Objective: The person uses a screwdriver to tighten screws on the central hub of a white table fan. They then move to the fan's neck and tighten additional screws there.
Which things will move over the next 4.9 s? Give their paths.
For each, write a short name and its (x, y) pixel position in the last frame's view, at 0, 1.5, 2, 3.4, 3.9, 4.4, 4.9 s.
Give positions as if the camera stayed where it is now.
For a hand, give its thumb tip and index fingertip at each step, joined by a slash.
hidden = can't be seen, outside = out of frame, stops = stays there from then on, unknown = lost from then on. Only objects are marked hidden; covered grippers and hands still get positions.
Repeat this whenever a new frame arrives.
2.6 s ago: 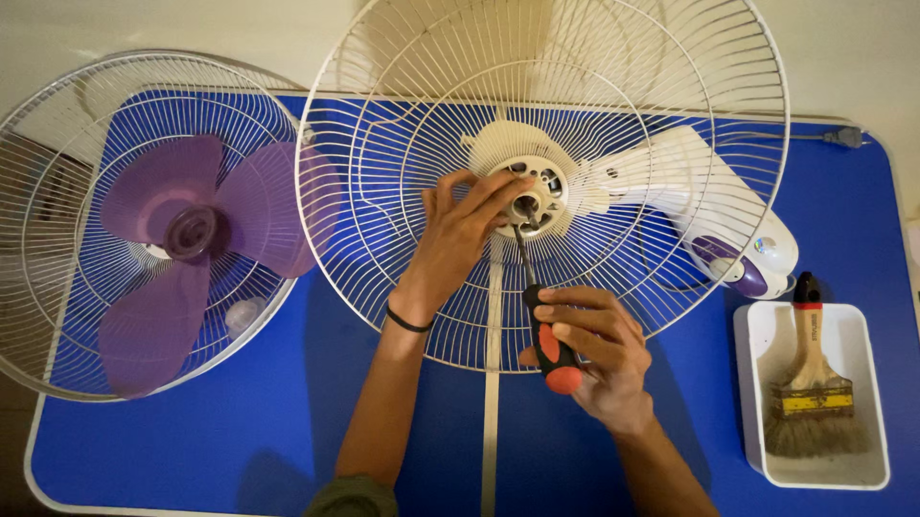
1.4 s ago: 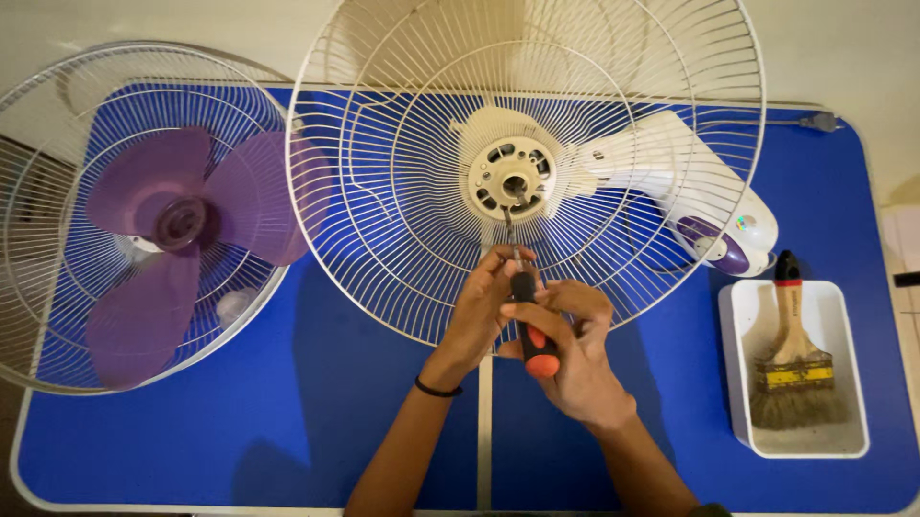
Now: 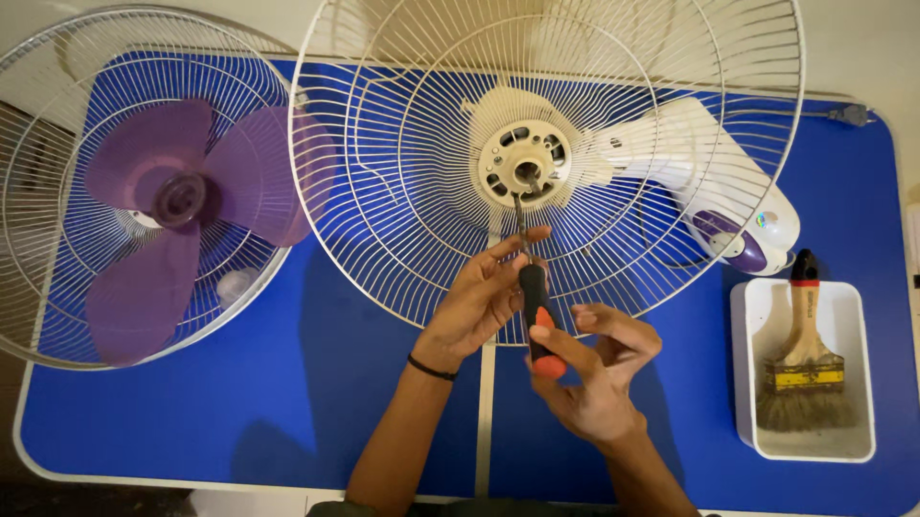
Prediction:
black and red screwdriver: (533, 290) (536, 290) (541, 289) (560, 290) (563, 289) (556, 288) (562, 294)
left hand: (520, 258)/(546, 231) (523, 261)/(549, 222) (536, 307)/(546, 264) (558, 301)/(564, 264) (552, 298)/(560, 264) (547, 297)/(557, 264) (552, 305)/(563, 269)
right hand: (523, 353)/(539, 331) (520, 363)/(565, 352) (548, 359)/(584, 354) (557, 371)/(608, 345) (566, 360)/(607, 343) (565, 363)/(600, 349) (567, 361)/(613, 347)

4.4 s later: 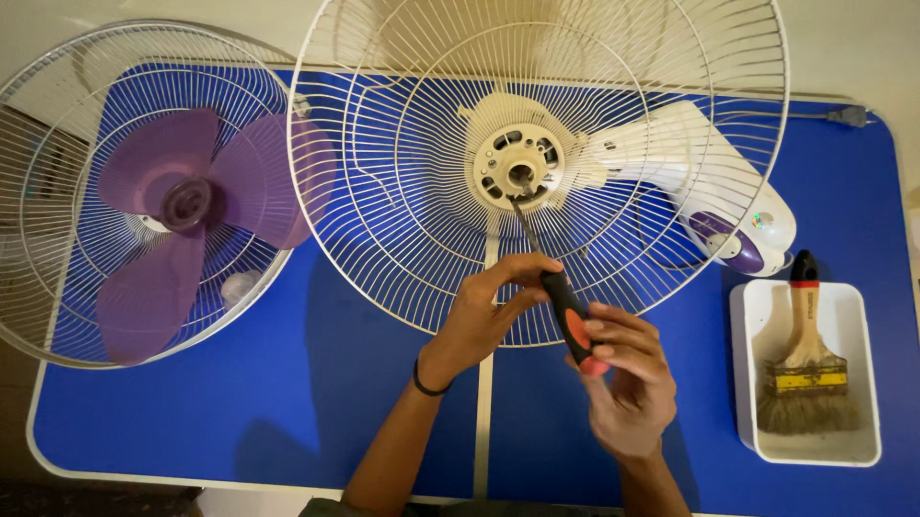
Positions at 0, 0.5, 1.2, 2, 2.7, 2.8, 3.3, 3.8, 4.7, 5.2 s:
black and red screwdriver: (555, 287) (560, 293) (576, 299) (641, 292) (676, 288) (692, 285) (771, 350) (834, 380) (919, 347) (907, 339)
small metal screw: hidden (513, 203) (511, 207) (508, 229) (533, 265) (549, 278) (666, 313) (771, 342) hidden hidden
left hand: (547, 296)/(555, 263) (551, 304)/(561, 268) (567, 311)/(578, 277) (478, 235)/(480, 208) (526, 275)/(529, 266) (544, 282)/(549, 272) (661, 309)/(659, 297) (764, 345)/(763, 319) (844, 323)/(840, 276) (844, 314)/(841, 275)
right hand: (564, 361)/(598, 347) (566, 359)/(611, 345) (595, 358)/(631, 347) (710, 335)/(729, 317) (771, 304)/(760, 282) (790, 303)/(785, 270) (713, 339)/(732, 308) (789, 366)/(799, 335) (845, 307)/(843, 307) (833, 298)/(836, 296)

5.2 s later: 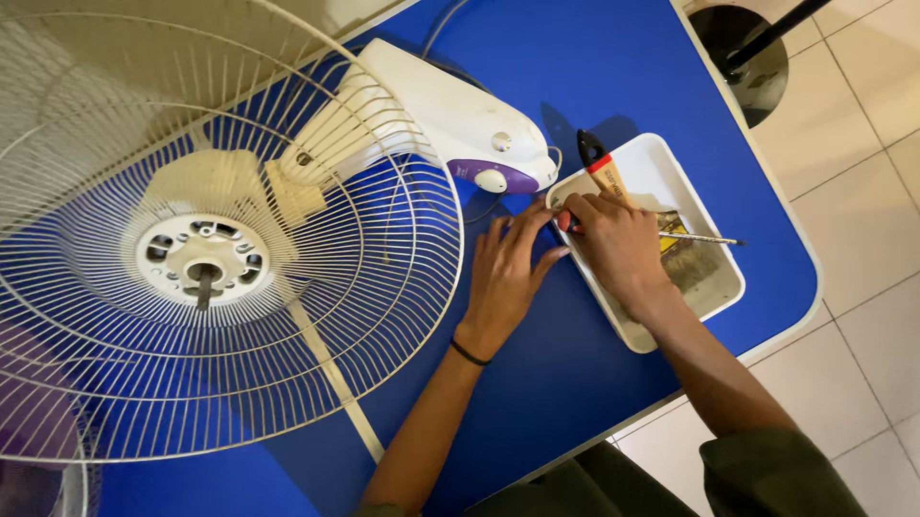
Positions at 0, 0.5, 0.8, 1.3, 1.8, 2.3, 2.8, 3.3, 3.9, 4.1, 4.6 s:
black and red screwdriver: (644, 233) (616, 245) (571, 254) (536, 338) (358, 378) (331, 319) (342, 312) (314, 380) (118, 472) (96, 485) (81, 492)
left hand: (569, 249)/(551, 209) (552, 246)/(551, 233) (541, 278)/(530, 261) (488, 370)/(498, 345) (313, 415)/(330, 380) (117, 391)/(64, 368) (143, 340)/(120, 327) (115, 376)/(65, 351) stops
right hand: (573, 220)/(574, 219) (561, 243)/(565, 221) (525, 254)/(536, 224) (507, 293)/(518, 290) (384, 373)/(386, 340) (367, 302)/(365, 280) (376, 295)/(375, 274) (350, 381)/(364, 341) outside/(148, 482) outside/(120, 506) outside/(109, 506)

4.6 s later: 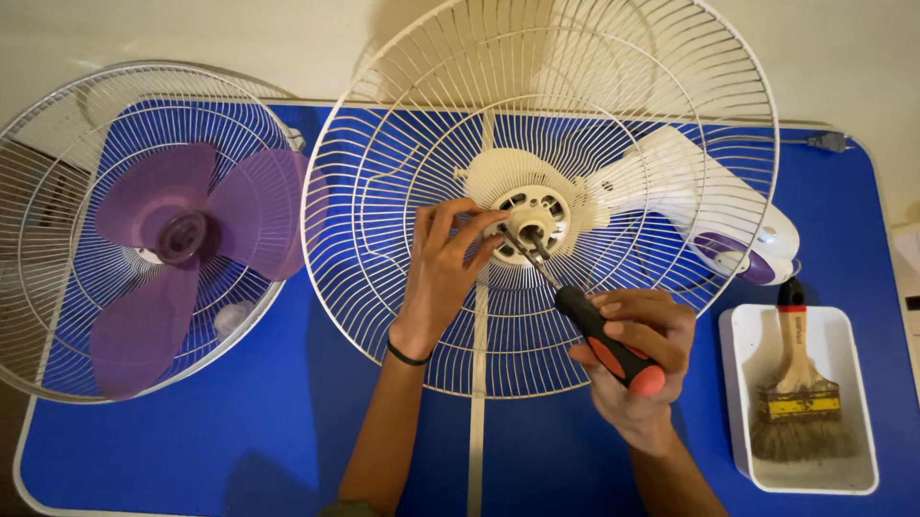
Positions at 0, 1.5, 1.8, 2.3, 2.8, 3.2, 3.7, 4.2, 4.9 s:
black and red screwdriver: (575, 306) (545, 309) (530, 318) (545, 310) (546, 306) (539, 308) stops
left hand: (501, 246)/(504, 217) (500, 246)/(505, 215) (500, 243)/(500, 215) (524, 283)/(539, 267) (523, 278)/(539, 260) (521, 276)/(534, 261) (520, 276)/(528, 262) (519, 274)/(525, 261) (521, 275)/(516, 263)
right hand: (562, 350)/(618, 324) (523, 346)/(576, 322) (518, 373)/(527, 350) (531, 366)/(583, 339) (544, 360)/(587, 332) (540, 384)/(589, 333) (539, 383)/(560, 349) (560, 370)/(581, 358) (539, 380)/(570, 366)

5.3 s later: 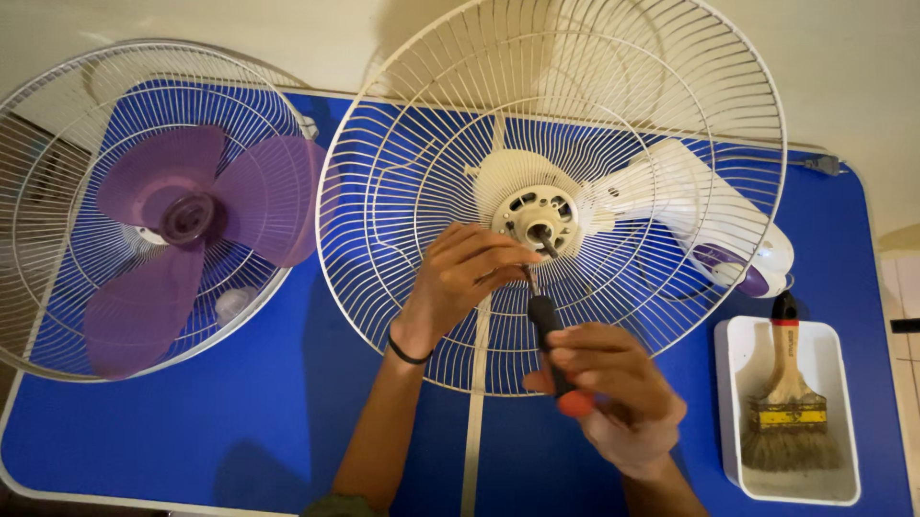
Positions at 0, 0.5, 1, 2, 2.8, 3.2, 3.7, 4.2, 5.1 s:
left hand: (528, 281)/(534, 261) (526, 268)/(535, 257) (532, 272)/(530, 262) (524, 271)/(522, 261) (517, 263)/(527, 253) (529, 268)/(528, 253) (530, 271)/(528, 250) (533, 269)/(529, 255) (525, 270)/(531, 254)
right hand: (556, 401)/(580, 372) (529, 379)/(581, 368) (522, 376)/(577, 376) (543, 371)/(570, 375) (542, 380)/(590, 373) (559, 379)/(574, 371) (539, 387)/(545, 386) (539, 379)/(561, 381) (546, 381)/(554, 379)

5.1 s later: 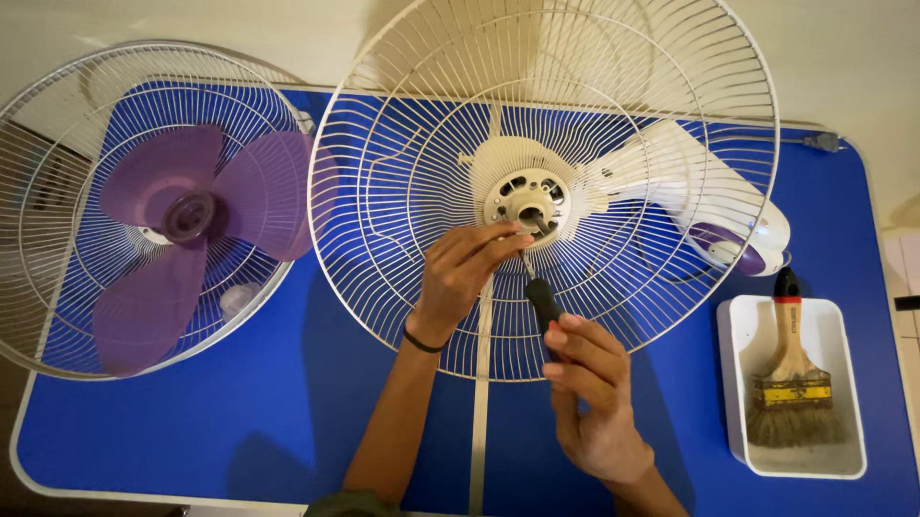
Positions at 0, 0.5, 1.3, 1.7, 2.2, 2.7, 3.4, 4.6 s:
black and red screwdriver: (540, 299) (536, 304) (544, 302) (541, 312) (544, 312) (557, 317) (555, 312) (549, 314)
left hand: (521, 256)/(526, 240) (522, 250)/(512, 239) (514, 248)/(519, 235) (525, 251)/(513, 242) (514, 246)/(513, 234) (518, 247)/(507, 232) stops
right hand: (545, 364)/(551, 361) (532, 379)/(569, 366) (549, 369)/(570, 359) (520, 373)/(569, 345) (542, 364)/(579, 343) (562, 370)/(589, 364) (556, 365)/(585, 357) (551, 370)/(578, 365)

